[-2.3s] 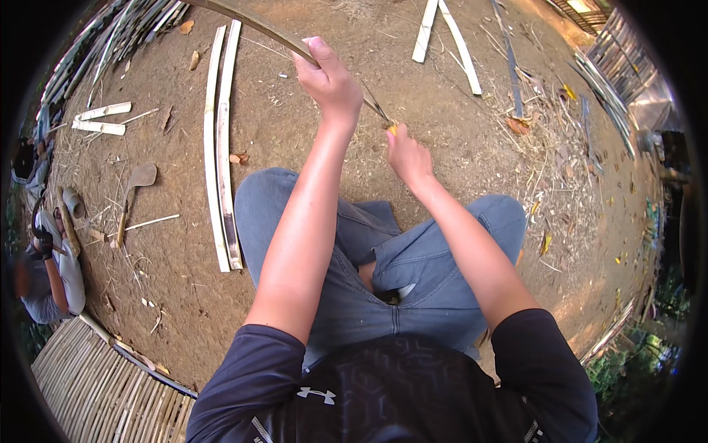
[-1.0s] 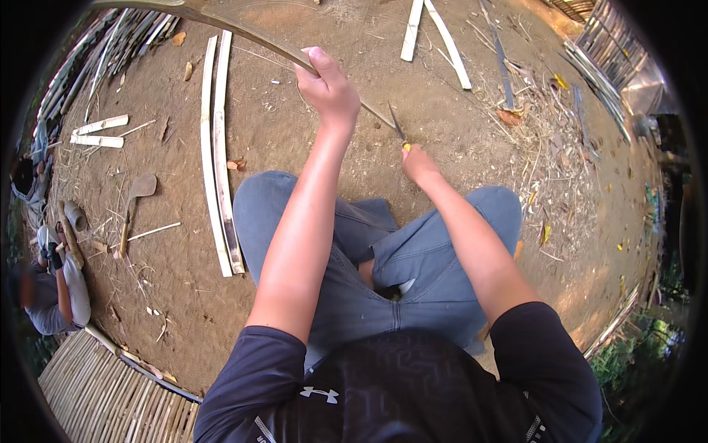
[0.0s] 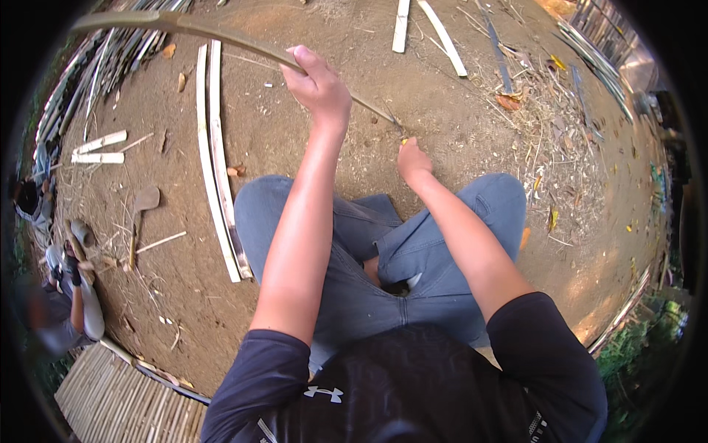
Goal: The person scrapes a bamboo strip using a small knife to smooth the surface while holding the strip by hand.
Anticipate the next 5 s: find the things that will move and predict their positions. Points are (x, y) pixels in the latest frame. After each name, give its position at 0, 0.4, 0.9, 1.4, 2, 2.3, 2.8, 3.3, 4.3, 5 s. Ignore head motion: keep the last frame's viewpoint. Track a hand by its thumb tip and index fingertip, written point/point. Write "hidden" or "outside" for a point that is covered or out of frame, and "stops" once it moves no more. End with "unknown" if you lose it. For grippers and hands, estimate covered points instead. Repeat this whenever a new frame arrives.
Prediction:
long bamboo strip: (257, 49) (242, 59) (259, 49) (255, 52) (258, 40) (253, 49) (191, 133) (179, 169) (191, 161) (197, 154)
small knife with yellow handle: (402, 133) (388, 131) (403, 137) (397, 132) (425, 126) (409, 140) (386, 141) (351, 140) (352, 134) (364, 135)
left hand: (293, 51)/(305, 64) (287, 54)/(304, 66) (304, 51)/(319, 66) (299, 51)/(312, 66) (307, 42)/(319, 57) (310, 51)/(320, 67) (245, 111)/(260, 119) (221, 137)/(243, 144) (233, 131)/(250, 134) (242, 126)/(255, 129)
right hand: (393, 142)/(403, 143) (389, 138)/(398, 141) (399, 146)/(409, 150) (396, 137)/(395, 153) (420, 141)/(420, 150) (409, 152)/(411, 158) (391, 152)/(398, 154) (369, 147)/(376, 153) (366, 144)/(376, 148) (374, 142)/(385, 146)

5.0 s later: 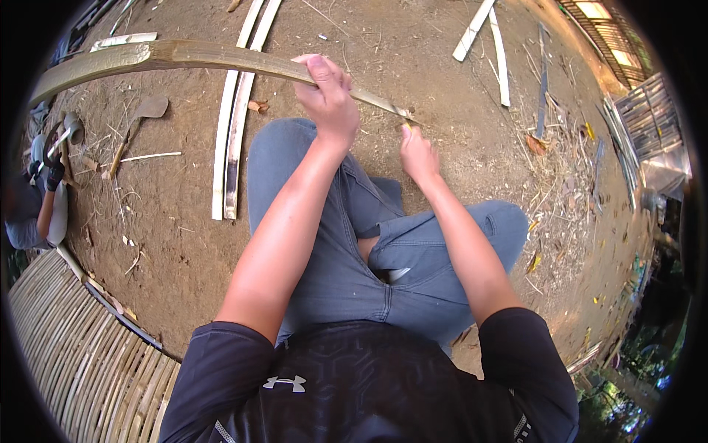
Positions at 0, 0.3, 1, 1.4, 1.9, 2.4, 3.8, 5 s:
small knife with yellow handle: (403, 122) (417, 129) (420, 129) (408, 124) (421, 136) (416, 131) (400, 127) (412, 123)
left hand: (318, 56)/(326, 65) (315, 56)/(325, 65) (315, 55)/(324, 64) (316, 56)/(325, 66) (319, 53)/(328, 63) (315, 58)/(325, 65) (309, 58)/(320, 69) (287, 51)/(297, 65)
right hand: (410, 131)/(416, 140) (412, 131)/(418, 141) (410, 132)/(416, 145) (409, 131)/(416, 143) (414, 138)/(420, 153) (407, 135)/(414, 150) (402, 140)/(407, 156) (412, 137)/(413, 145)

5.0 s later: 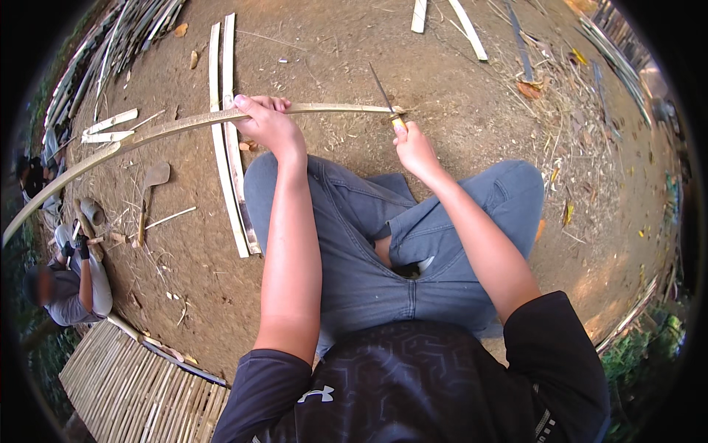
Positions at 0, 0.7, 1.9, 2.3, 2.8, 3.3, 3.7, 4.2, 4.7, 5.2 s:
small knife with yellow handle: (393, 112) (365, 124) (354, 125) (372, 128) (359, 127) (400, 125) (382, 125) (405, 131) stops
right hand: (396, 125)/(402, 133) (369, 139)/(380, 144) (373, 139)/(386, 144) (372, 141)/(384, 144) (380, 142)/(394, 146) (389, 139)/(401, 143) (393, 135)/(404, 140) (397, 140)/(408, 145) (404, 138)/(413, 147) (412, 127)/(408, 141)

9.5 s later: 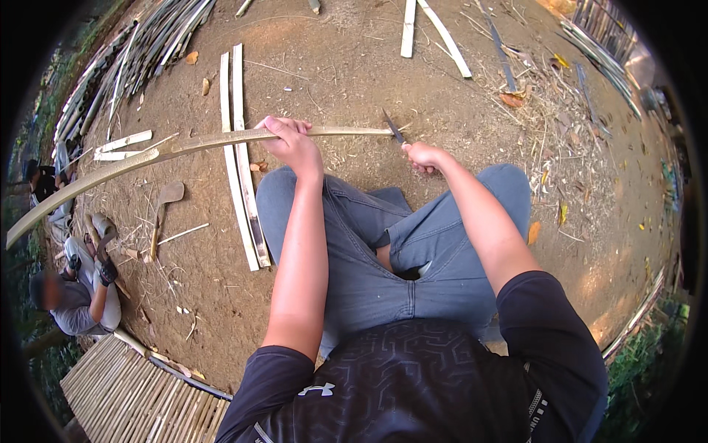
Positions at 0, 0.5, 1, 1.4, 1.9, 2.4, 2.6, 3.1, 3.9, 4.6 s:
long bamboo strip: (232, 137) (227, 140) (225, 144) (225, 142) (232, 136) (233, 134) (233, 132) (233, 130) (242, 124) (246, 115)
small knife with yellow handle: (399, 138) (397, 142) (380, 142) (394, 139) (408, 127) (396, 142) (400, 142) (389, 137) (416, 132) (397, 139)
left hand: (266, 120)/(279, 127) (267, 119)/(280, 124) (261, 127)/(273, 132) (265, 122)/(275, 127) (274, 118)/(281, 121) (274, 117)/(280, 119) (274, 116)/(280, 118) (277, 116)/(283, 120) (289, 109)/(291, 115) (306, 88)/(299, 101)
right hand: (401, 145)/(410, 159) (403, 150)/(412, 155) (384, 153)/(395, 152) (396, 149)/(408, 158) (407, 135)/(418, 148) (401, 148)/(412, 152) (397, 148)/(407, 150) (394, 148)/(406, 148) (418, 139)/(427, 150) (404, 148)/(409, 157)

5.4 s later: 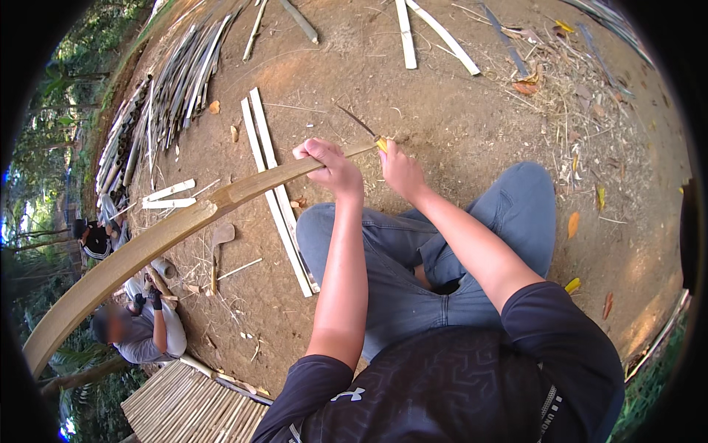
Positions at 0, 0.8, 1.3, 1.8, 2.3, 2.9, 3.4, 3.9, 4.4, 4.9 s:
long bamboo strip: (271, 177) (254, 141) (255, 122) (273, 108) (273, 105) (287, 88) (285, 93) (276, 105) (274, 120) (259, 173)
small knife with yellow handle: (374, 135) (386, 133) (382, 134) (412, 144) (404, 123) (432, 129) (420, 151) (419, 146) (433, 146) (426, 157)
left hand: (307, 139)/(320, 149) (293, 119)/(311, 131) (290, 111)/(307, 119) (310, 99)/(322, 109) (305, 101)/(318, 108) (320, 84)/(333, 94) (319, 89)/(332, 100) (308, 97)/(322, 103) (306, 105)/(321, 116) (291, 148)/(308, 157)
right hand: (393, 159)/(396, 155) (389, 154)/(399, 154) (391, 156)/(396, 152) (411, 153)/(418, 167) (409, 144)/(418, 142) (431, 141)/(439, 149) (423, 161)/(426, 172) (426, 162)/(433, 157) (433, 146)/(437, 162) (432, 166)/(440, 169)

